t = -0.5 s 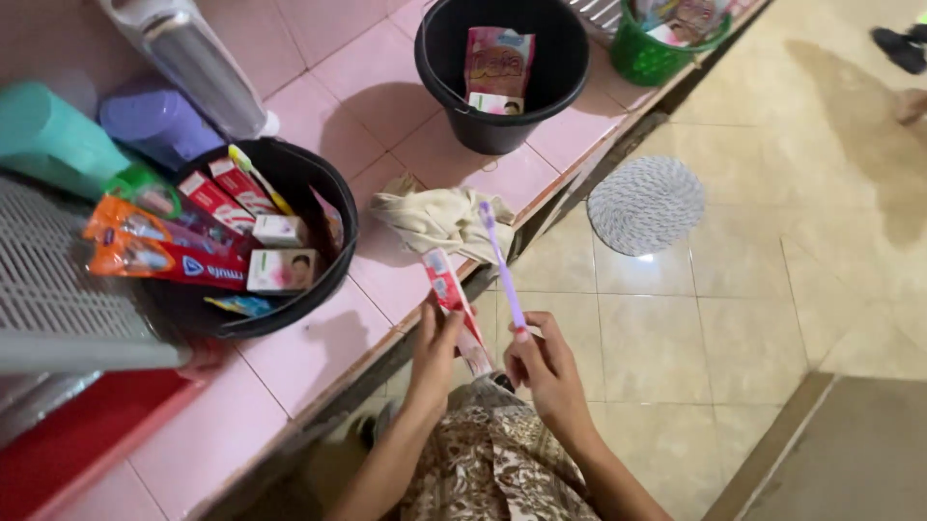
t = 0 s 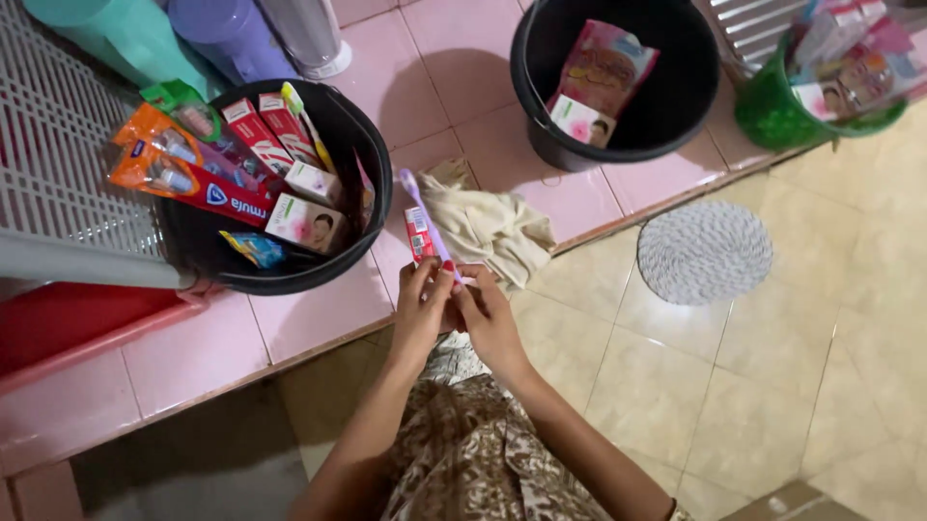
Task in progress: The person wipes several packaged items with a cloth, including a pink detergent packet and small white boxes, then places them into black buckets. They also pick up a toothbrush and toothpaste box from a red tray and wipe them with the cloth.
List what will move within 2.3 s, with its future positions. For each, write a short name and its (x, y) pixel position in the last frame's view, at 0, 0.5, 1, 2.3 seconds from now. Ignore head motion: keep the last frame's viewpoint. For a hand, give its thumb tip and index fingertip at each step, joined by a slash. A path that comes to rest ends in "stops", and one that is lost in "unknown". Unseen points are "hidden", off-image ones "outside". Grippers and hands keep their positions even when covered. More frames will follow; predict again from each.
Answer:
purple toothbrush: (432, 229) (441, 155) (464, 116) (593, 71)
red and white toothpaste box: (424, 250) (422, 167) (445, 121) (461, 96)
cream cloth: (490, 229) (471, 170) (504, 140) (562, 79)
left hand: (441, 269)/(447, 263) (445, 190)/(447, 195) (461, 146)/(460, 149) (537, 153)/(545, 144)
right hand: (458, 285)/(455, 275) (498, 188)/(496, 150) (517, 163)/(541, 153) (588, 104)/(573, 77)

